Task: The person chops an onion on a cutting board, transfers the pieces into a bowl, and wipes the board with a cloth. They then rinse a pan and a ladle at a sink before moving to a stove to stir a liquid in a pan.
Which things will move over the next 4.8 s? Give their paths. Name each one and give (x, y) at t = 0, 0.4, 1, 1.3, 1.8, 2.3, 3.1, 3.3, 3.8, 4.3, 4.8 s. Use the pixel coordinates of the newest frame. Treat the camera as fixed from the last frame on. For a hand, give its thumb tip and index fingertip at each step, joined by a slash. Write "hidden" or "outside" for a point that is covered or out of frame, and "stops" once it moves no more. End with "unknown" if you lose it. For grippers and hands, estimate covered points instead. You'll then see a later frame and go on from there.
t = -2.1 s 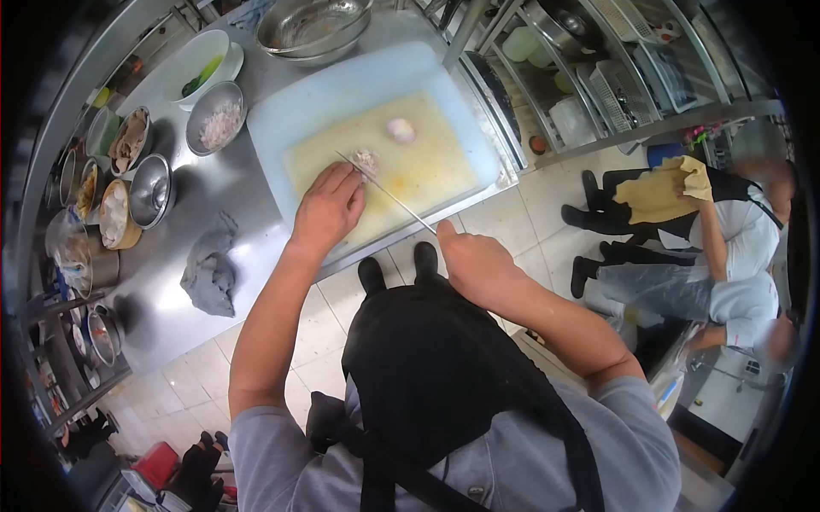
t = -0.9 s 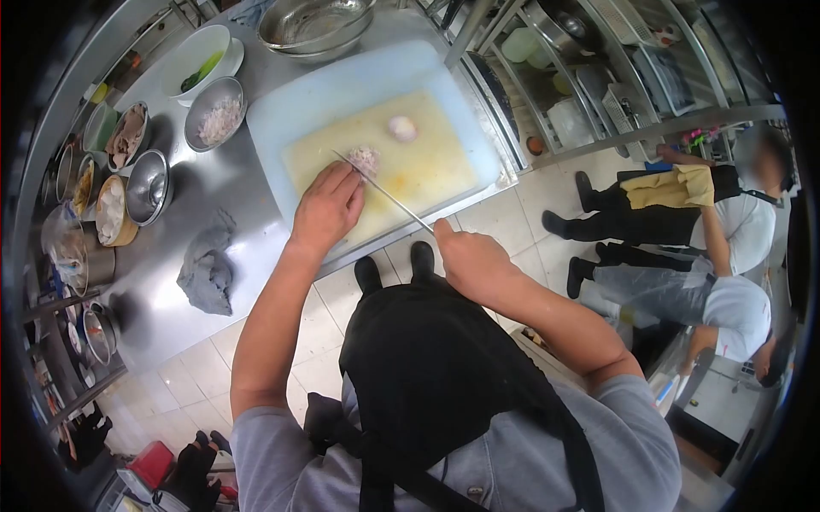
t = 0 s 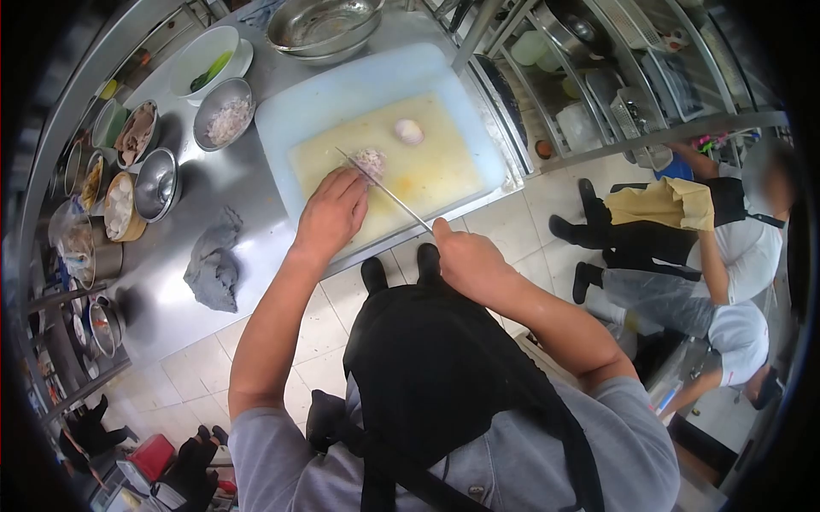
yellow-handled kitchen knife: (413, 212) (412, 216) (409, 218) (409, 219) (410, 218) (407, 218) (408, 223) (406, 220) (403, 223) stops
left hand: (362, 195)/(362, 184) (362, 194)/(362, 184) (360, 195)/(359, 188) (361, 197)/(360, 186) (363, 200)/(360, 187) (360, 198)/(359, 191) (354, 202)/(356, 199) (352, 205)/(355, 200) stops

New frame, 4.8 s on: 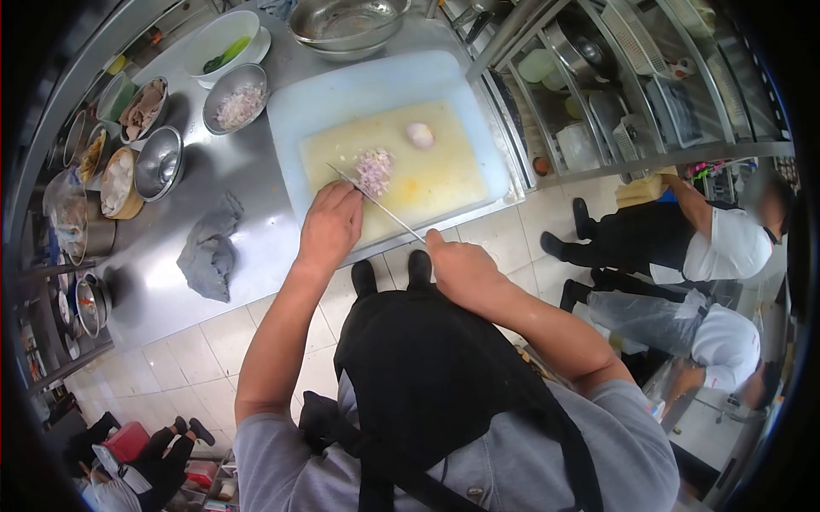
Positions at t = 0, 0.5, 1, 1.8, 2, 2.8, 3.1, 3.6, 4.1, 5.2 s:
yellow-handled kitchen knife: (404, 224) (404, 229) (406, 236) (399, 232) (401, 231) (393, 236) (391, 237) (390, 237) (389, 240) (470, 171)
grey cloth: (210, 252) (210, 252) (210, 252) (210, 252) (210, 252) (210, 252) (210, 252) (210, 252) (210, 252) (241, 257)
left hand: (355, 202)/(358, 194) (356, 204)/(357, 199) (355, 212)/(356, 207) (348, 216)/(350, 208) (345, 215)/(346, 207) (343, 217)/(344, 212) (335, 223)/(340, 215) (339, 217)/(340, 209) (338, 216)/(336, 213) (252, 253)/(243, 245)
right hand: (447, 267)/(440, 249) (450, 269)/(443, 251) (450, 277)/(443, 260) (444, 273)/(436, 251) (447, 269)/(437, 250) (444, 273)/(436, 256) (439, 270)/(433, 255) (435, 272)/(430, 256) (431, 276)/(428, 262) (510, 196)/(498, 175)

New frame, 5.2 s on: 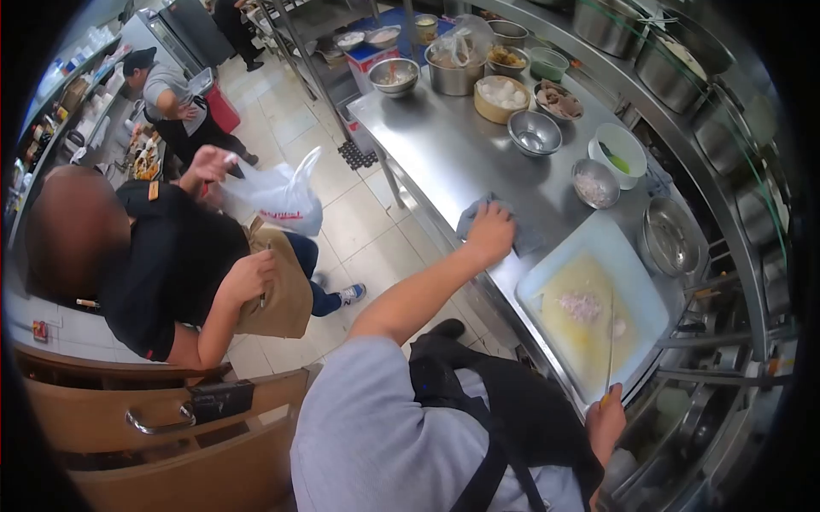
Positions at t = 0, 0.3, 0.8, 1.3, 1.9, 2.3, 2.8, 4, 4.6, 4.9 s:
yellow-handled kitchen knife: (609, 371) (607, 367) (620, 349) (618, 276) (620, 306) (584, 371) (586, 367) (576, 292) (575, 277) (581, 280)
partly diced shallot: (579, 306) (579, 306) (579, 306) (579, 306) (579, 306) (579, 306) (579, 306) (570, 219) (565, 218) hidden
steel bowl of diced shallot: (594, 184) (595, 184) (569, 206) (561, 214) stops
left hand: (508, 235)/(510, 226) (580, 214)/(586, 201) (550, 235)/(558, 225) (565, 261)/(595, 242) (552, 222)/(562, 200) (532, 277)/(546, 263) (553, 298)/(567, 287) (572, 226)/(572, 208) (558, 207)/(567, 199) (560, 227)/(584, 213)
right hand: (602, 406)/(613, 391) (599, 401)/(609, 390) (612, 374)/(622, 359) (624, 307)/(628, 291) (624, 343)/(630, 327) (567, 405)/(578, 398) (570, 396)/(579, 388) (570, 308)/(579, 303) (568, 292)/(574, 293) (575, 288)/(577, 286)

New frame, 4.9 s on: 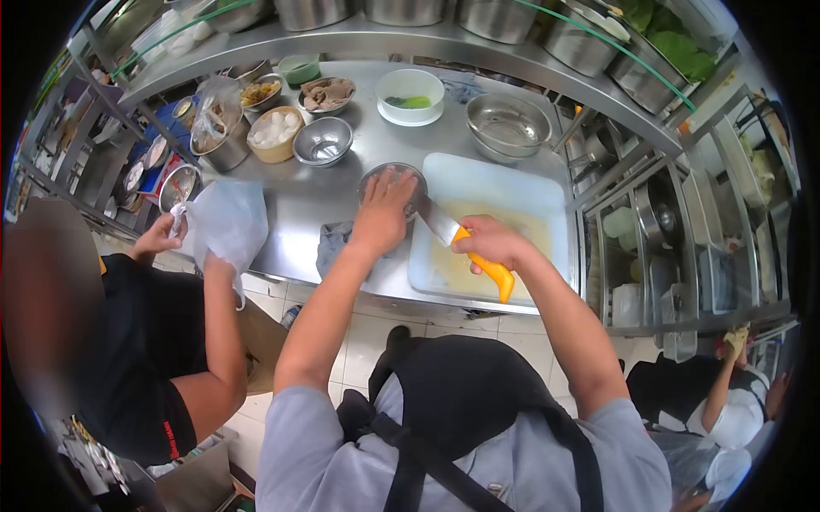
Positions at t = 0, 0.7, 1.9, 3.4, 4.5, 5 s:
yellow-handled kitchen knife: (455, 236) (529, 285) (517, 331) (449, 257) (520, 296) (524, 320)
left hand: (400, 208)/(411, 179) (420, 202)/(421, 194) (449, 233)/(462, 220) (414, 186)/(400, 159) (401, 252)/(399, 240) (521, 231)/(529, 218)
right hand: (454, 247)/(456, 242) (535, 314)/(536, 306) (518, 357)/(524, 333) (452, 262)/(450, 237) (527, 326)/(531, 305) (531, 349)/(536, 341)

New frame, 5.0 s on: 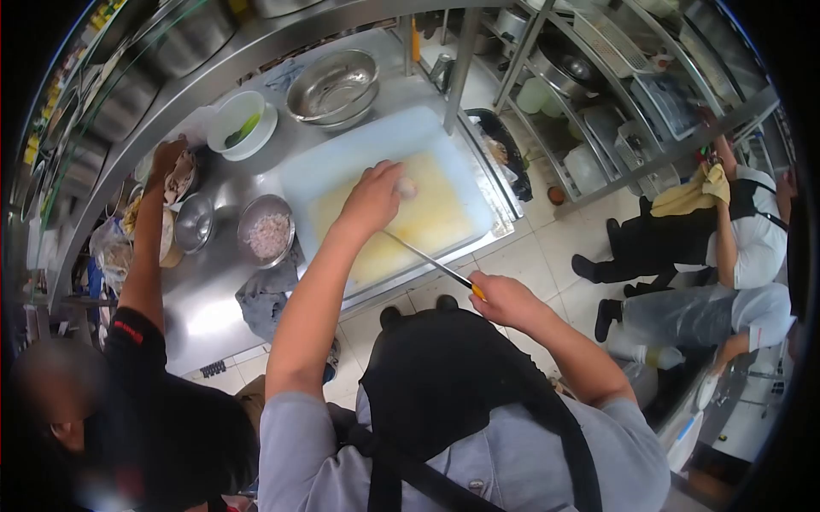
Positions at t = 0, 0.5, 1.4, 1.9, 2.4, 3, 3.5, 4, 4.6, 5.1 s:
yellow-handled kitchen knife: (451, 273) (455, 257) (461, 263) (506, 205) (540, 187) (458, 233) (428, 242) (410, 257) stops
whole peeled shallot: (405, 187) (377, 202) (328, 230) (335, 230) (359, 240) (359, 240) (361, 232) (370, 236) stops
left hand: (395, 188)/(396, 169) (356, 236)/(355, 219) (330, 237)/(324, 215) (342, 242)/(336, 213) (336, 268)/(328, 236) (273, 312)/(264, 301) (365, 248)/(365, 237) (369, 244)/(369, 231) stops
right hand: (474, 298)/(477, 286) (481, 294)/(481, 276) (472, 289)/(477, 280) (503, 231)/(508, 227) (542, 225)/(545, 188) (474, 266)/(476, 245) (452, 276)/(452, 261) (445, 295)/(444, 278) (440, 296)/(441, 283) (437, 302)/(438, 288)

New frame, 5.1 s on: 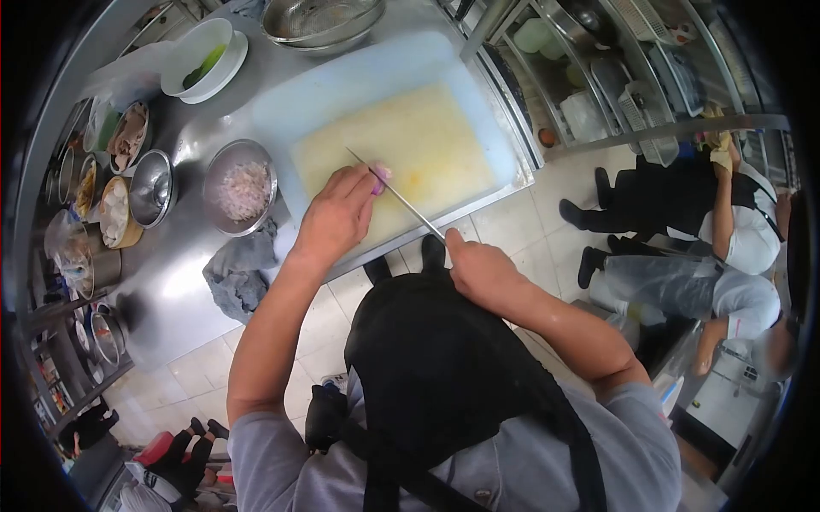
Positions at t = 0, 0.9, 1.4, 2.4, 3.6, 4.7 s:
yellow-handled kitchen knife: (424, 219) (423, 224) (424, 227) (413, 224) (440, 216) (498, 169)
whole peeled shallot: (378, 179) (377, 176) (375, 176) (376, 174) (371, 160) (400, 177)
left hand: (371, 195)/(373, 179) (369, 200)/(371, 181) (368, 198)/(368, 181) (344, 171)/(345, 155) (369, 165)/(372, 155) (401, 188)/(399, 180)
right hand: (459, 266)/(460, 249) (457, 272)/(461, 253) (461, 278)/(464, 257) (455, 268)/(450, 250) (478, 252)/(471, 231) (522, 215)/(521, 195)

